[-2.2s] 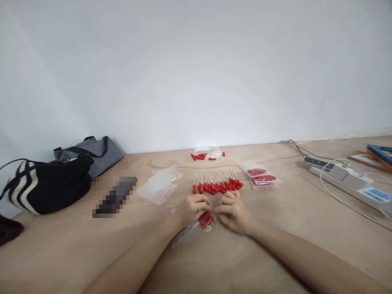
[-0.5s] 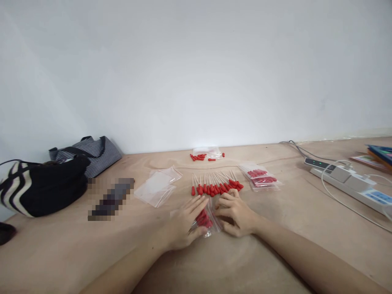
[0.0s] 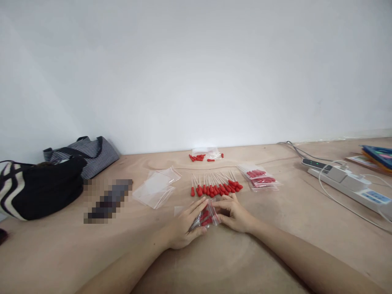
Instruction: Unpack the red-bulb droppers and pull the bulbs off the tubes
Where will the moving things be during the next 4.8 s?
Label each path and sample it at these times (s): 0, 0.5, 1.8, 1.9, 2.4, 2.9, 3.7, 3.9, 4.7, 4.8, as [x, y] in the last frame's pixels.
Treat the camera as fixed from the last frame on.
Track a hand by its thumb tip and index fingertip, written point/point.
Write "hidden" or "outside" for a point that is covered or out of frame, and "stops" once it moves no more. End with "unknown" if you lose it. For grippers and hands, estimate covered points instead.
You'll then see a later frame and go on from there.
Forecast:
bunch of red-bulb droppers: hidden [206, 218] [218, 212] [221, 212] [228, 210] [242, 177] [233, 182] stops
left hand: [205, 230]/[208, 201] [204, 232]/[207, 201] [201, 231]/[205, 205] [201, 231]/[205, 205] [201, 231]/[204, 205] [201, 230]/[204, 205] [201, 230]/[205, 205] [201, 230]/[205, 205] [203, 232]/[201, 195] [203, 233]/[202, 196]
right hand: [214, 218]/[208, 207] [210, 228]/[211, 214] [219, 217]/[217, 214] [222, 218]/[221, 213] [227, 218]/[229, 214] [240, 179]/[240, 180] [234, 181]/[235, 184] [236, 184]/[237, 188] [209, 220]/[202, 211] [209, 220]/[204, 212]

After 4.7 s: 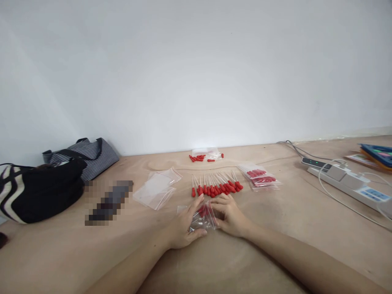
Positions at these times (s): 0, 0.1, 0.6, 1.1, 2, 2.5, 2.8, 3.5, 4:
clear zip bag: [198, 217] [199, 217] [200, 217] [197, 220] [156, 192] stops
bunch of red-bulb droppers: [202, 212] [202, 212] [208, 217] [232, 177] [195, 190] [195, 189] stops
left hand: [205, 233]/[202, 195] [205, 233]/[203, 197] [205, 231]/[206, 201] [194, 211]/[198, 203] [150, 189]/[146, 187] [170, 197]/[170, 189] [173, 195]/[173, 187] [202, 189]/[201, 183] [202, 193]/[201, 184]
right hand: [210, 220]/[204, 211] [210, 221]/[205, 212] [212, 221]/[210, 220] [243, 175]/[240, 172] [196, 189]/[194, 191] [189, 194]/[192, 191] [201, 191]/[201, 192] [259, 171]/[259, 173] [263, 173]/[266, 172]

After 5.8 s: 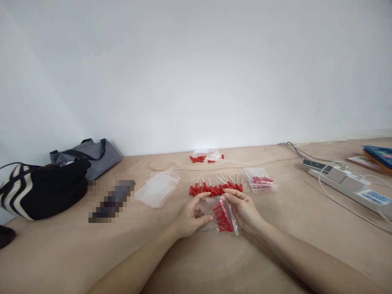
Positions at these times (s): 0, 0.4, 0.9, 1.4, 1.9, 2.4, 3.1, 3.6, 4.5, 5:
clear zip bag: [217, 216] [205, 221] [206, 220] [206, 220] [205, 220] [205, 222] stops
left hand: [213, 219]/[211, 196] [202, 223]/[205, 203] [211, 234]/[216, 214] [211, 233]/[215, 214] [212, 223]/[217, 210] [219, 212]/[221, 218] [219, 210]/[221, 218] [220, 211]/[222, 214] [218, 208]/[221, 214] [218, 208]/[218, 215]

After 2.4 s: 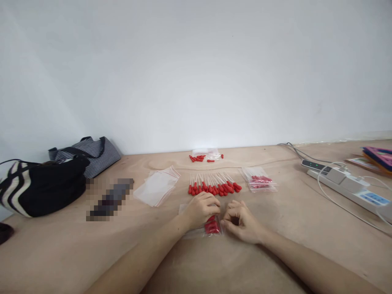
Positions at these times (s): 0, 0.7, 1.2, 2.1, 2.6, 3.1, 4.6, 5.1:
left hand: [217, 211]/[220, 217] [217, 210]/[220, 217] [218, 210]/[221, 213] [216, 207]/[219, 213] [216, 207]/[216, 214] [215, 207]/[216, 214] [203, 242]/[206, 209] [205, 238]/[206, 204]
right hand: [224, 223]/[229, 228] [225, 219]/[226, 225] [227, 219]/[230, 226] [223, 219]/[222, 223] [225, 220]/[226, 225] [222, 213]/[225, 219] [224, 219]/[218, 220] [217, 216]/[213, 215]

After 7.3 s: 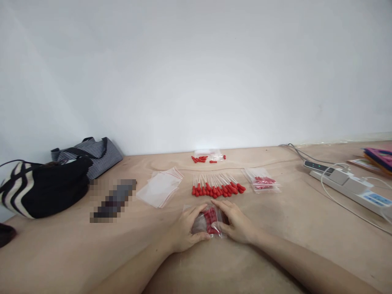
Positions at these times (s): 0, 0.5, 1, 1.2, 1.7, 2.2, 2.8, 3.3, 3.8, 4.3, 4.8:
bunch of red-bulb droppers: hidden [211, 218] [212, 217] [220, 204] [227, 179] [192, 186] [188, 188] stops
bunch of red-bulb droppers: hidden hidden hidden [211, 219] [208, 219] [207, 221] [207, 221] [208, 221] [207, 220] [212, 218] [226, 210]
left hand: [210, 239]/[209, 206] [211, 239]/[209, 207] [209, 235]/[208, 207] [206, 230]/[208, 208] [203, 229]/[207, 213] [202, 233]/[206, 214] [202, 233]/[206, 213] [203, 231]/[207, 211] stops
right hand: [215, 226]/[209, 203] [216, 229]/[208, 208] [214, 220]/[209, 206] [223, 204]/[223, 199] [233, 178]/[233, 175] [189, 188]/[186, 188] [214, 193]/[214, 195] [213, 218]/[207, 217] [211, 229]/[208, 217] [215, 227]/[210, 219] [226, 206]/[227, 204]

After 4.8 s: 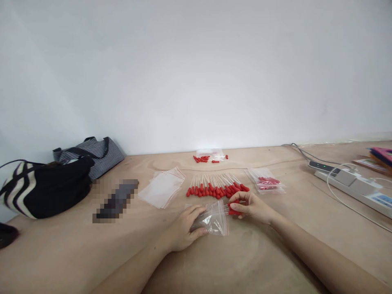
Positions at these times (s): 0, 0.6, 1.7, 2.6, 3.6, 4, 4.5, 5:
clear zip bag: [209, 220] [208, 221] [196, 217] [170, 190] [164, 184] [161, 191] stops
clear zip bag: [266, 180] [266, 180] [266, 180] [266, 180] [263, 178] [279, 169] [211, 228] [199, 232]
bunch of red-bulb droppers: [230, 211] [220, 165] [231, 189] [236, 186] stops
left hand: [206, 231]/[209, 210] [205, 233]/[209, 213] [193, 218]/[192, 207] [168, 190]/[166, 185] [171, 182]/[172, 180] [187, 197]/[190, 196] [197, 202]/[202, 199] [197, 212]/[204, 204]
right hand: [231, 206]/[230, 204] [218, 167]/[217, 163] [233, 192]/[230, 192] [246, 192]/[241, 193] [263, 186]/[261, 179] [288, 167]/[282, 166] [223, 199]/[220, 205] [225, 220]/[219, 218]

